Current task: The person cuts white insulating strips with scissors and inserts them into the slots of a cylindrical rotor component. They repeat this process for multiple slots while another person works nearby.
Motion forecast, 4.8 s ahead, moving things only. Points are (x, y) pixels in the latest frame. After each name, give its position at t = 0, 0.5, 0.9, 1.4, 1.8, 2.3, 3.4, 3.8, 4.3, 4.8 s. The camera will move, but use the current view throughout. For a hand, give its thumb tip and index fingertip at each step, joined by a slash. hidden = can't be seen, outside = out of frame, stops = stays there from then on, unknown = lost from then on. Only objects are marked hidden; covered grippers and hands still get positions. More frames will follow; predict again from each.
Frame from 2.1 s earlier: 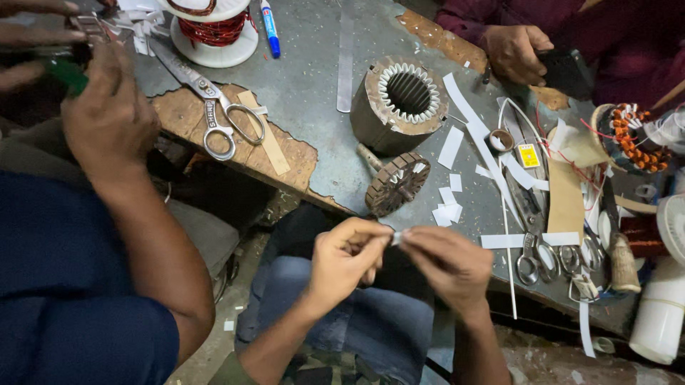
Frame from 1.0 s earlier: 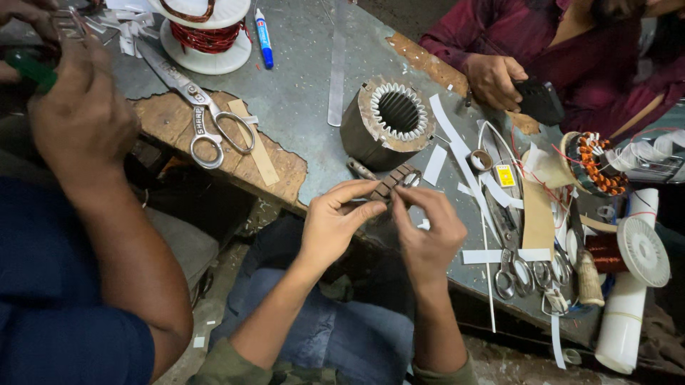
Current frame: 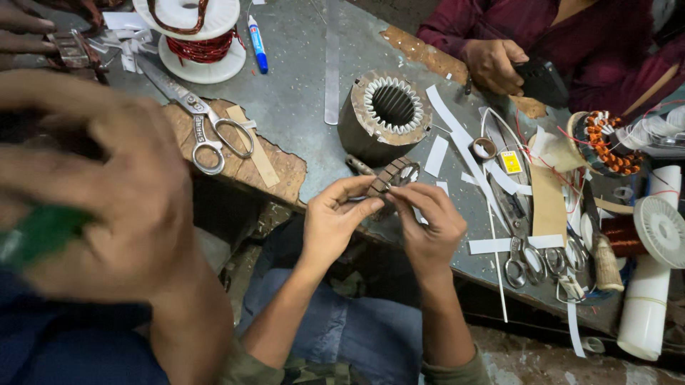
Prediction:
large dark-bladed steel scissors: (518, 228) (518, 228) (518, 228) (518, 228) (518, 228) (533, 229) (413, 304) (411, 302) (524, 255) (521, 218)
small white insulating paper piece: (387, 189) (388, 188) (371, 173) (364, 230) (380, 234) (390, 241) (417, 264) (416, 263) (414, 278) (403, 277)
left hand: (376, 202)/(372, 177) (364, 186)/(372, 177) (364, 168)/(368, 163) (358, 221)/(362, 213) (380, 238)/(381, 223) (392, 248)/(396, 232) (420, 268)/(424, 243) (421, 269)/(425, 241) (411, 274)/(417, 262) (435, 323)/(441, 315)
right hand: (392, 194)/(398, 184) (393, 192)/(400, 184) (397, 225)/(400, 198) (520, 262)/(539, 246) (518, 275)/(539, 240) (534, 263)/(558, 224) (401, 356)/(410, 283) (388, 336)/(406, 286) (494, 280)/(525, 251) (509, 233)/(503, 233)

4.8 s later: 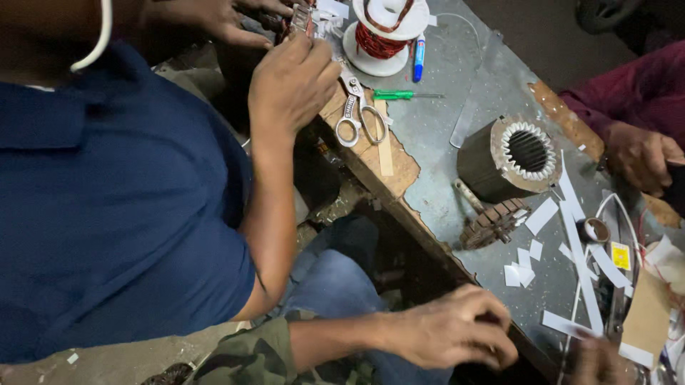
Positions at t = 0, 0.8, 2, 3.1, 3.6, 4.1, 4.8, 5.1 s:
small white insulating paper piece: (473, 315) (455, 307) (499, 227) (491, 228) (483, 228) (476, 227) hidden hidden
small white insulating paper piece: hidden hidden hidden hidden hidden (535, 284) (484, 285) (478, 285)
left hand: (495, 369)/(504, 365) (448, 306)/(451, 302) (468, 236)/(469, 218) (466, 240)/(467, 215) (478, 235)/(469, 204) (477, 242)/(466, 205) (464, 282)/(466, 266) (467, 283)/(467, 276)
right hand: (588, 331)/(580, 328) (461, 319)/(467, 306) (495, 231)/(512, 225) (494, 240)/(509, 232) (488, 241)/(503, 238) (551, 297)/(561, 294) (490, 295)/(496, 285) (479, 296)/(486, 284)

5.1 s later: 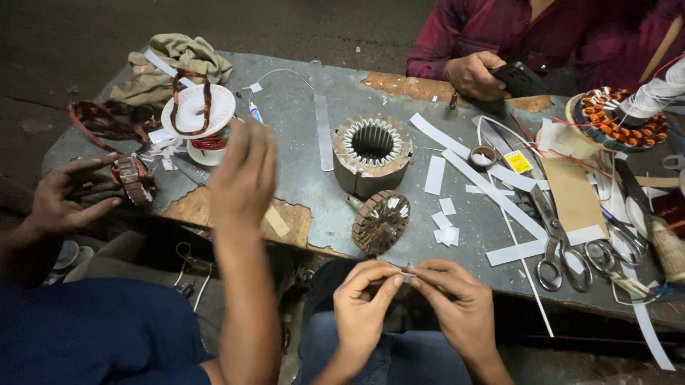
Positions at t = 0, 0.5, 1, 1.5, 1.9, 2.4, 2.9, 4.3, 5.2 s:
small white insulating paper piece: (407, 276) (393, 296) (380, 228) (378, 217) (385, 220) (378, 220) (373, 227) hidden hidden
small white insulating paper piece: hidden hidden hidden hidden hidden hidden (452, 241) (411, 264) (399, 291)
left hand: (399, 280)/(395, 274) (389, 294)/(383, 291) (354, 234)/(349, 216) (365, 229)/(366, 213) (363, 230)/(365, 214) (362, 231)/(361, 214) (377, 242)/(349, 210) (394, 272)/(398, 262) (393, 289)/(386, 284)
right hand: (416, 284)/(413, 269) (408, 306)/(399, 287) (387, 233)/(391, 223) (383, 220)/(386, 211) (391, 225)/(397, 216) (384, 224)/(390, 215) (476, 234)/(482, 225) (416, 284)/(415, 269) (406, 299)/(404, 276)

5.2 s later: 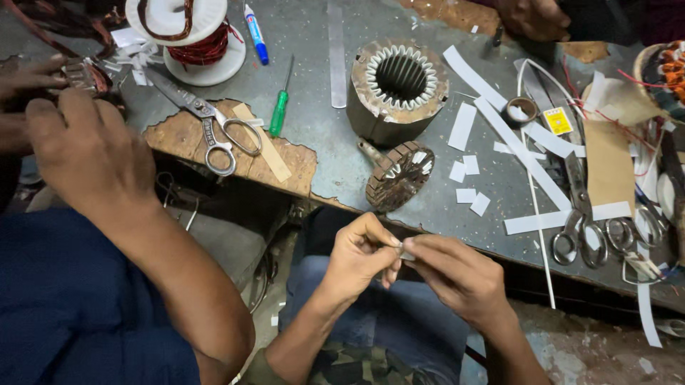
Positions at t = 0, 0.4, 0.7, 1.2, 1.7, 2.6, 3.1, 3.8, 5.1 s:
small white insulating paper piece: (406, 252) (430, 221) (418, 200) (391, 168) (391, 174) hidden hidden hidden hidden
small white insulating paper piece: (481, 203) (481, 203) (481, 203) (481, 203) (481, 203) (490, 206) (441, 240) (404, 249) (403, 174)
left hand: (398, 249)/(391, 243) (381, 203)/(356, 177) (372, 192)/(365, 169) (380, 183)/(375, 160) (383, 187)/(378, 162) (398, 189)/(362, 160) (423, 245)/(427, 236) (399, 246)/(395, 242) (382, 179)/(383, 160)
right hand: (413, 263)/(416, 239) (435, 228)/(444, 216) (422, 204)/(431, 195) (394, 170)/(402, 162) (397, 176)/(404, 167) (484, 213)/(504, 199) (444, 249)/(448, 236) (414, 258)/(413, 241) (406, 177)/(413, 168)

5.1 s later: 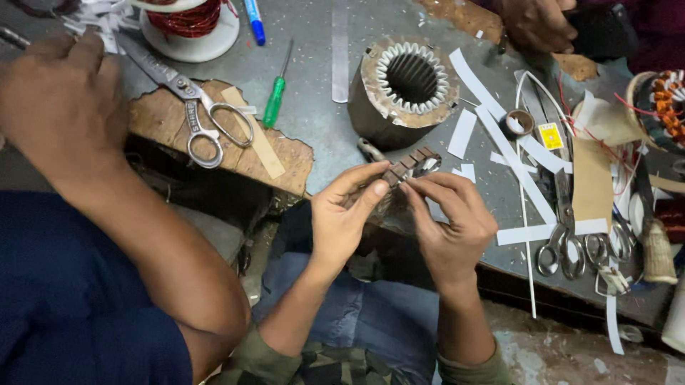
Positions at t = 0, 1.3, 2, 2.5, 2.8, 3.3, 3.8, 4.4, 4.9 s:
slotted round metal rotor with shaft: (407, 173) (402, 188) (402, 188) (406, 176) (411, 174) (408, 176) (401, 192) stops
small white insulating paper piece: hidden (413, 247) (400, 260) (403, 187) (408, 188) (402, 191) hidden hidden hidden
small white insulating paper piece: (468, 171) (468, 171) (468, 171) (468, 171) (468, 171) (468, 171) (472, 179) (477, 189) (443, 219)
left hand: (381, 186)/(383, 165) (409, 259)/(407, 244) (393, 263)/(396, 255) (383, 193)/(384, 170) (388, 191)/(388, 169) (397, 206)/(381, 166) (403, 184)/(387, 159) (401, 177)/(387, 153) (391, 220)/(375, 201)
right hand: (408, 187)/(418, 179) (425, 260)/(427, 246) (408, 265)/(414, 254) (407, 190)/(412, 181) (403, 195)/(418, 177) (414, 192)/(421, 182) (468, 187)/(478, 166) (481, 198)/(499, 189) (516, 207)/(526, 202)

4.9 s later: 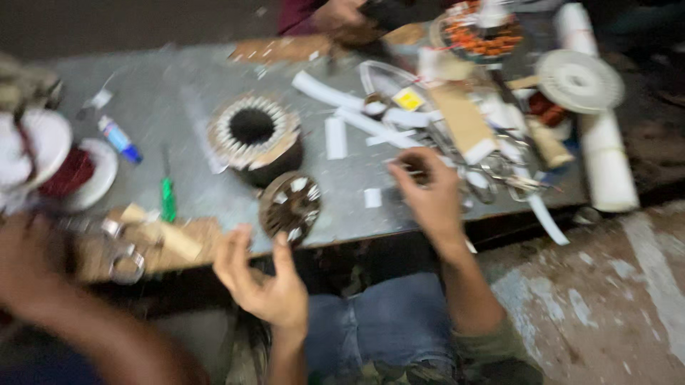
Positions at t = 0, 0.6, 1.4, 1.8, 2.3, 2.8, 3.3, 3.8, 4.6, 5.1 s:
small white insulating paper piece: (355, 211) (330, 266) (286, 203) (284, 205) (282, 201) hidden hidden hidden hidden hidden
small white insulating paper piece: (372, 198) (372, 198) (372, 198) (372, 198) (372, 198) (372, 198) (352, 228) (335, 253) (328, 272) (322, 275)
left hand: (281, 240)/(250, 234) (323, 273)/(319, 268) (261, 215)/(254, 196) (267, 217)/(264, 197) (267, 217)/(258, 196) (282, 205)/(250, 195) (276, 239)/(244, 235) (331, 262)/(329, 253) (320, 275)/(315, 266) (317, 281)/(311, 273)
right hand: (393, 170)/(399, 162) (341, 268)/(330, 259) (288, 205)/(287, 195) (283, 211)/(281, 190) (288, 205)/(286, 195) (364, 207)/(372, 185) (362, 255)/(359, 234) (350, 259)/(349, 246) (343, 271)/(337, 257) (336, 284)/(330, 269)

